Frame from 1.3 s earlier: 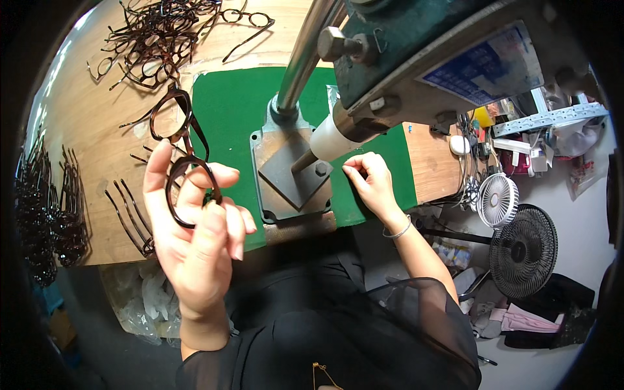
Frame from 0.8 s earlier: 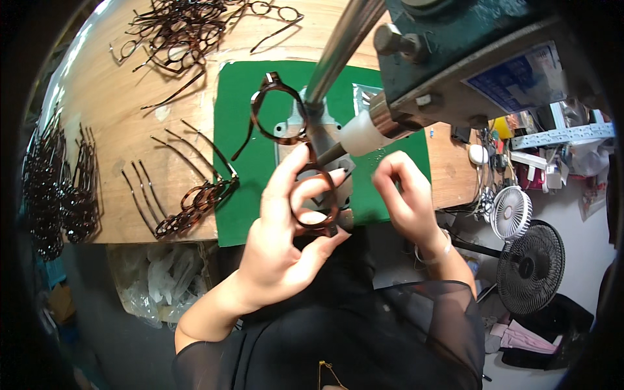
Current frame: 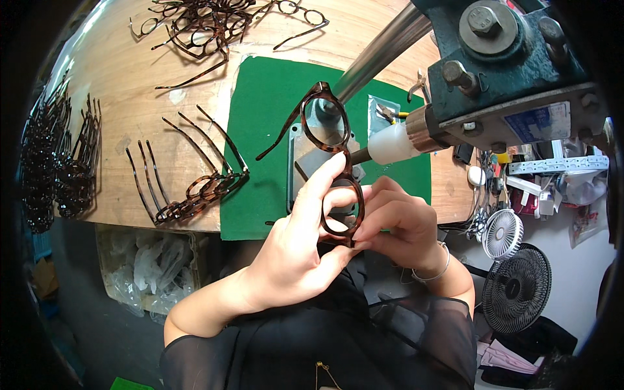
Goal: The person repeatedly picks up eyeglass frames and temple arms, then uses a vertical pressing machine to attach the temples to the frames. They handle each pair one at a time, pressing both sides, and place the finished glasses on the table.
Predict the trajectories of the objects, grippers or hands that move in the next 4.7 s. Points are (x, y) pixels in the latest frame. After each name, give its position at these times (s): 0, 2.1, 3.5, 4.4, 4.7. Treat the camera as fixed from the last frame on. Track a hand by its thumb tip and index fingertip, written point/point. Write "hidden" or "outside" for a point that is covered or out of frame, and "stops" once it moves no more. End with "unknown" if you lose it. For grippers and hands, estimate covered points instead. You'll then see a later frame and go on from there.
tortoiseshell round eyeglass frame: (336, 164) (373, 78) (344, 219) (345, 253) (343, 258)
left hand: (348, 248)/(334, 157) (407, 161)/(380, 81) (349, 236)/(355, 204) (348, 272)/(357, 229) (351, 275)/(360, 232)

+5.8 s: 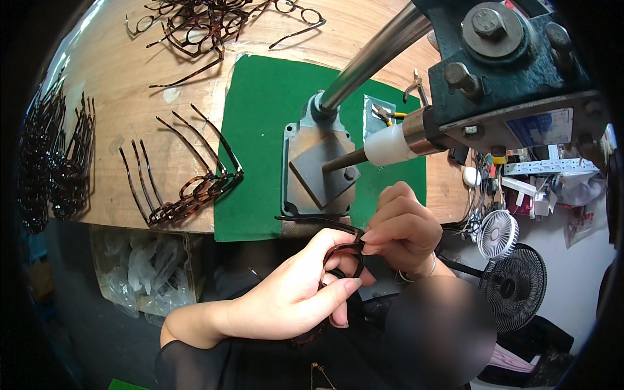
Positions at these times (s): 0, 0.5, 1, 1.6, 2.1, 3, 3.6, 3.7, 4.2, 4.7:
tortoiseshell round eyeglass frame: (341, 265) (338, 239) (360, 185) (369, 197) (351, 191) (233, 183) (221, 191) (221, 191) hidden hidden
tortoiseshell round eyeglass frame: (212, 53) (212, 53) (212, 53) (212, 53) (212, 53) (212, 53) (212, 53) (208, 37) (242, 12) (268, 124)
cloth-wrapped press lever: (598, 156) (598, 156) (598, 156) (583, 196) (603, 157) hidden hidden hidden hidden hidden
left hand: (350, 284)/(359, 240) (353, 259)/(360, 209) (396, 170)/(381, 128) (404, 176)/(385, 133) (397, 166)/(378, 134) (273, 185)/(265, 161) (243, 80)/(228, 74) (225, 41)/(205, 45) (226, 64)/(236, 35) (300, 202)/(251, 121)
right hand: (356, 249)/(367, 236) (388, 220)/(394, 211) (570, 207)/(558, 186) unknown

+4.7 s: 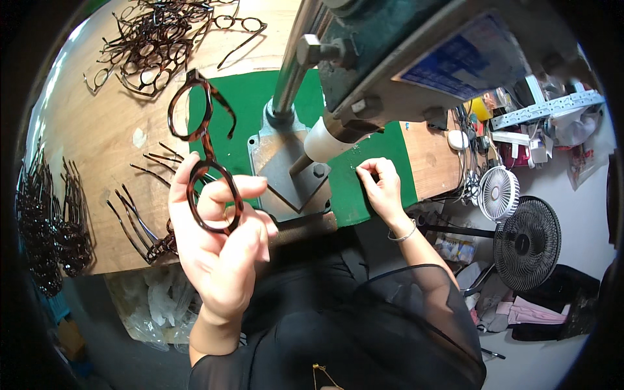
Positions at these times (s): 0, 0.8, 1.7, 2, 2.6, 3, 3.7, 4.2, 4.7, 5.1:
tortoiseshell round eyeglass frame: (206, 153) (244, 170) (268, 177) (272, 178) (277, 177) (280, 178) (293, 79) (292, 72) (285, 72) (223, 174)
left hand: (245, 220)/(193, 154) (309, 244)/(237, 163) (315, 255)/(260, 178) (315, 256)/(266, 179) (319, 258)/(269, 179) (325, 258)/(273, 178) (357, 159)/(295, 80) (364, 142)/(304, 76) (353, 151)/(289, 76) (299, 249)/(219, 165)
right hand: (359, 170)/(362, 169) (359, 172)/(364, 172) (317, 253)/(320, 240) (316, 253)/(321, 244) (321, 247)/(324, 239) (325, 247)/(327, 235) (586, 135)/(575, 117) unknown

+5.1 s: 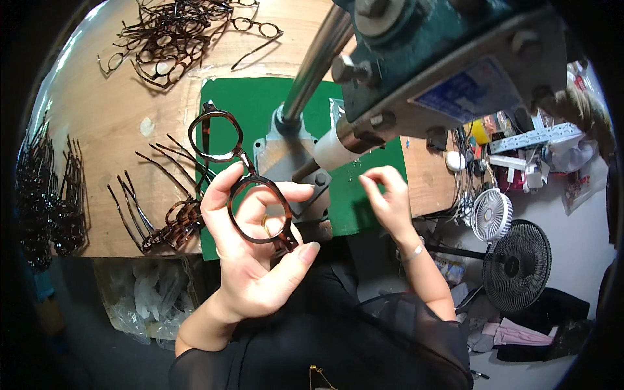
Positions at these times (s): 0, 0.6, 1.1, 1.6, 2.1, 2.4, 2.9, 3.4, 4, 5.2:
tortoiseshell round eyeglass frame: (242, 170) (288, 229) (315, 233) (312, 259) (318, 267) (322, 269) (320, 198) (333, 200) (316, 198) (204, 224)
cloth-wrapped press lever: (587, 112) (587, 112) (587, 112) (587, 112) (587, 112) (587, 112) (587, 112) (575, 147) (584, 113) hidden
left hand: (304, 248)/(237, 161) (275, 221)/(280, 215) (321, 256)/(324, 214) (320, 278)/(325, 235) (324, 284)/(329, 240) (328, 286)/(334, 240) (339, 182)/(324, 140) (353, 176)/(335, 139) (343, 174)/(327, 140) (226, 216)/(227, 195)
right hand: (367, 181)/(370, 181) (358, 182)/(360, 181) (352, 180)/(357, 181) (328, 242)/(332, 234) (333, 249)/(338, 239) (340, 248)/(347, 234) (403, 174)/(409, 165) unknown

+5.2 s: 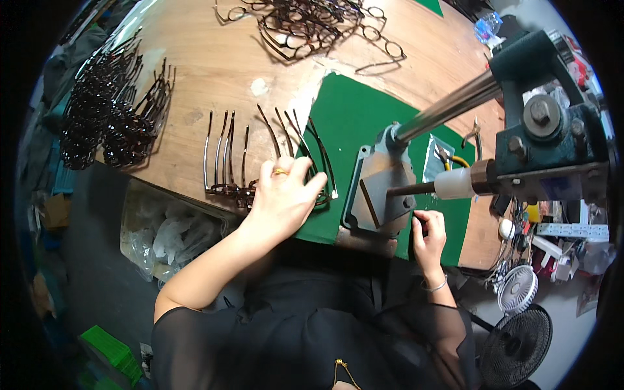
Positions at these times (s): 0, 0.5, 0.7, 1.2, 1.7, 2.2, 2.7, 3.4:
small nested stack of tortoiseshell glasses: (263, 190) (207, 151) (133, 120) (133, 117) (133, 117) hidden hidden hidden
tortoiseshell round eyeglass frame: hidden hidden hidden (285, 33) (304, 58) (346, 100) (375, 160) (400, 188)
left hand: (311, 200)/(322, 182) (213, 174)/(214, 155) (136, 110)/(138, 100) (295, 59)/(290, 45) (312, 52)/(313, 61) (350, 163)/(336, 118) (390, 245)/(368, 154) (392, 261)/(397, 181)
right hand: (416, 223)/(418, 216) (420, 225)/(421, 221) (417, 224)/(418, 220) (418, 223)/(420, 219) (419, 222)/(423, 215) (435, 217)/(441, 211) (422, 214)/(426, 215) (399, 258)/(410, 252)

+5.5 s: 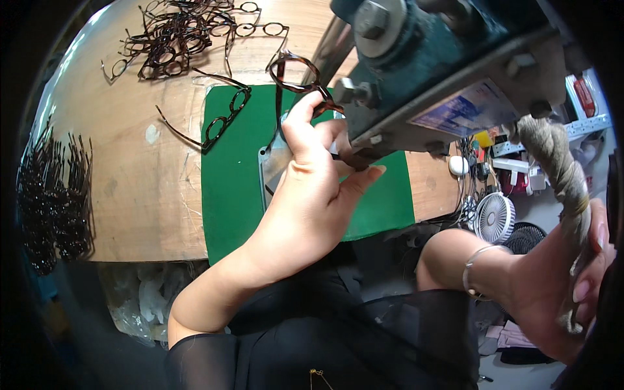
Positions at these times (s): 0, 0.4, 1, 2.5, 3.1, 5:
tortoiseshell round eyeglass frame: (320, 97) (312, 93) (257, 181) (314, 262) (316, 268) (310, 208)
left hand: (373, 168)/(342, 115) (361, 168)/(319, 101) (284, 240)/(250, 177) (322, 286)/(326, 239) (325, 292)/(328, 243) (337, 185)/(319, 142)

